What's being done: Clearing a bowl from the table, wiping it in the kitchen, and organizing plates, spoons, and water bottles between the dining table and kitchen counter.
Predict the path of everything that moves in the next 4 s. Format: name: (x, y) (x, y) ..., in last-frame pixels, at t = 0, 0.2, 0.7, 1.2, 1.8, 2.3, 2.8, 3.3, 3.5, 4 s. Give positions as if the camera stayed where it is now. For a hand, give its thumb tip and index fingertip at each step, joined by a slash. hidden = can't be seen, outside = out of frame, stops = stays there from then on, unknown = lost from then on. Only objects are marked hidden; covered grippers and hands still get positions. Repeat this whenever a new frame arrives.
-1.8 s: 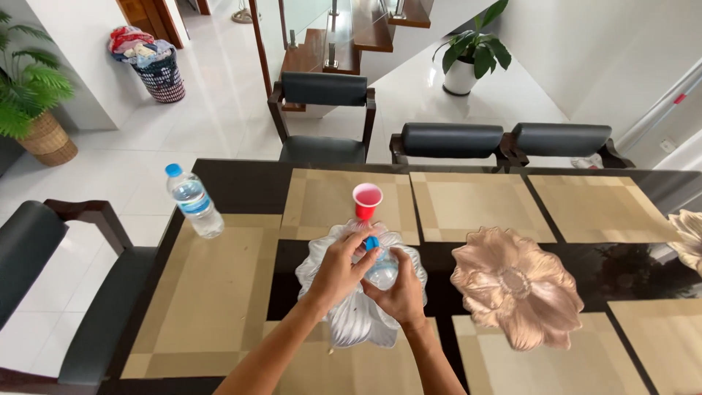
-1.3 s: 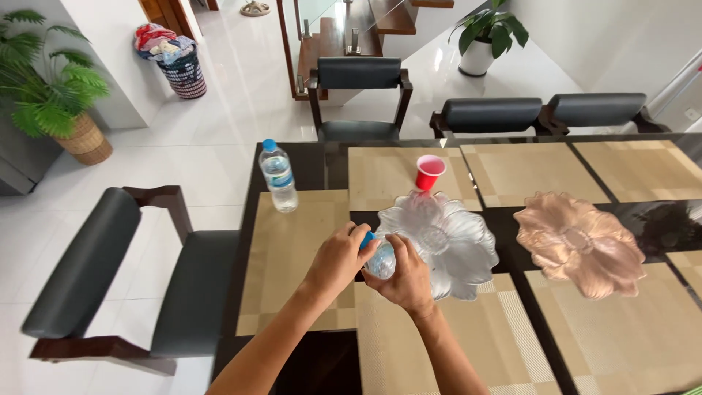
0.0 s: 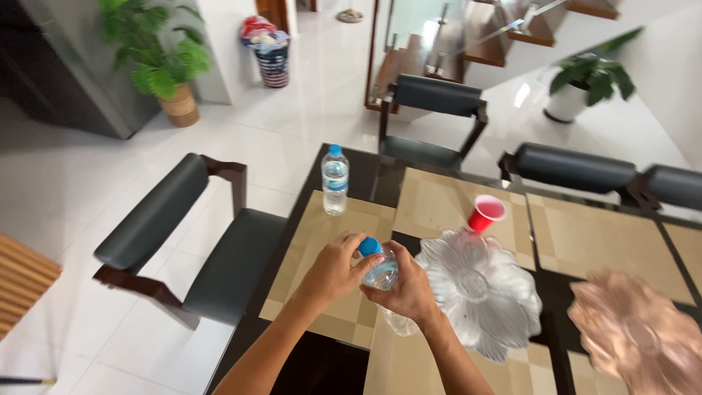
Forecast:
clear plastic water bottle: (387, 285) (352, 279) (171, 344) outside outside hidden hidden hidden hidden hidden
blue bottle cap: (370, 247) (330, 245) (114, 320) outside hidden hidden hidden hidden hidden hidden
left hand: (384, 259)/(369, 240) (342, 252)/(327, 235) (125, 330)/(125, 306) outside unknown
right hand: (365, 290)/(387, 243) (331, 288)/(346, 239) (149, 365)/(141, 302) outside unknown

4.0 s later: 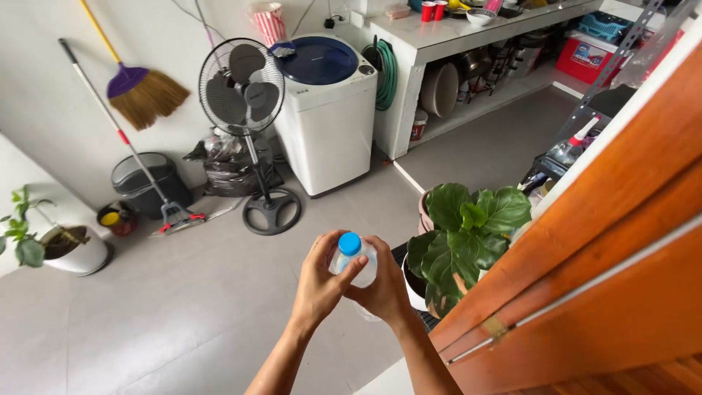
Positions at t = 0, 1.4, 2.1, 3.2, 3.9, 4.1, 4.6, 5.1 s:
clear plastic water bottle: (356, 269) (394, 77) (431, 31) outside outside stops
blue bottle cap: (350, 244) (378, 61) (420, 15) outside outside stops
left hand: (365, 259)/(351, 236) (382, 68)/(381, 63) (430, 31)/(424, 23) outside (464, 8)/(452, 0) stops
right hand: (336, 285)/(366, 237) (395, 105)/(412, 86) (429, 56)/(445, 39) (466, 10)/outside (455, 16)/(460, 10) stops

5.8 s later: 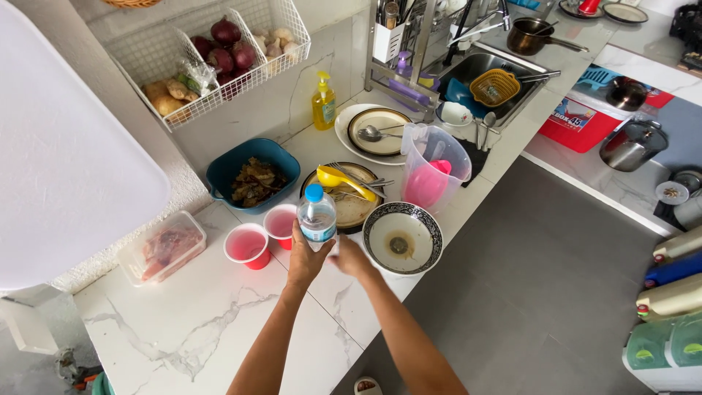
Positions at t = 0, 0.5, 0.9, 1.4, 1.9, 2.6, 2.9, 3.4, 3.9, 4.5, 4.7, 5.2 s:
clear plastic pitcher with pink item inside: (433, 169) (432, 168) (435, 154) (437, 154) (437, 154) (437, 154) (437, 154) hidden hidden hidden hidden hidden
left hand: (334, 241)/(298, 214) (336, 236)/(297, 213) (336, 236)/(295, 217) (335, 236)/(297, 216) (336, 237)/(297, 219) (324, 237)/(277, 224) (208, 260)/(160, 254) outside unknown
right hand: (330, 258)/(334, 236) (434, 181)/(449, 165) (440, 164)/(452, 151) (344, 232)/(338, 203) (341, 221)/(328, 195) (355, 171)/(359, 149) (296, 158)/(297, 136) outside outside unknown

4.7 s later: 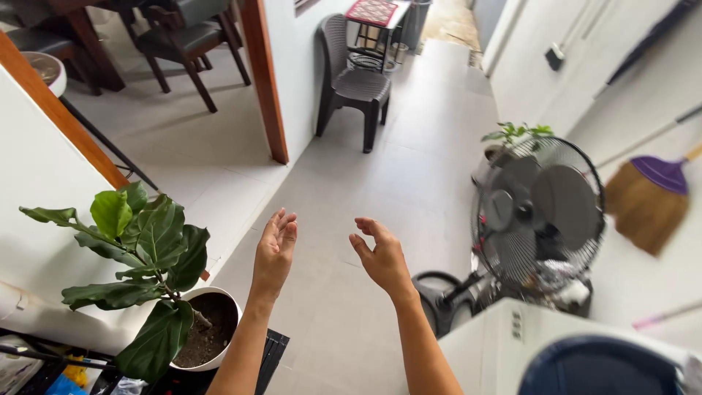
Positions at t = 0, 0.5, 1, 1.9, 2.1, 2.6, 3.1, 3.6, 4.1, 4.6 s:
left hand: (294, 221)/(284, 206) (250, 126)/(243, 123) (215, 77)/(208, 80) outside/(132, 4) outside outside outside outside outside outside
right hand: (351, 232)/(357, 218) (296, 135)/(300, 127) (251, 79)/(253, 75) (170, 0)/(171, 1) outside outside outside outside outside outside

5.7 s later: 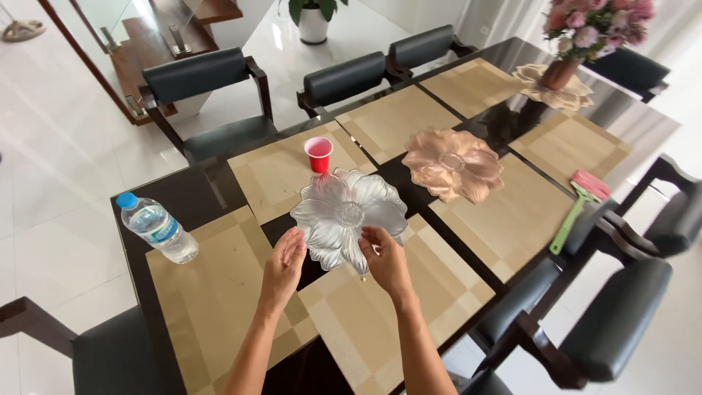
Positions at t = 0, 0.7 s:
left hand: (300, 242)/(296, 228) (314, 185)/(309, 182)
right hand: (360, 236)/(364, 226) (332, 169)/(335, 162)

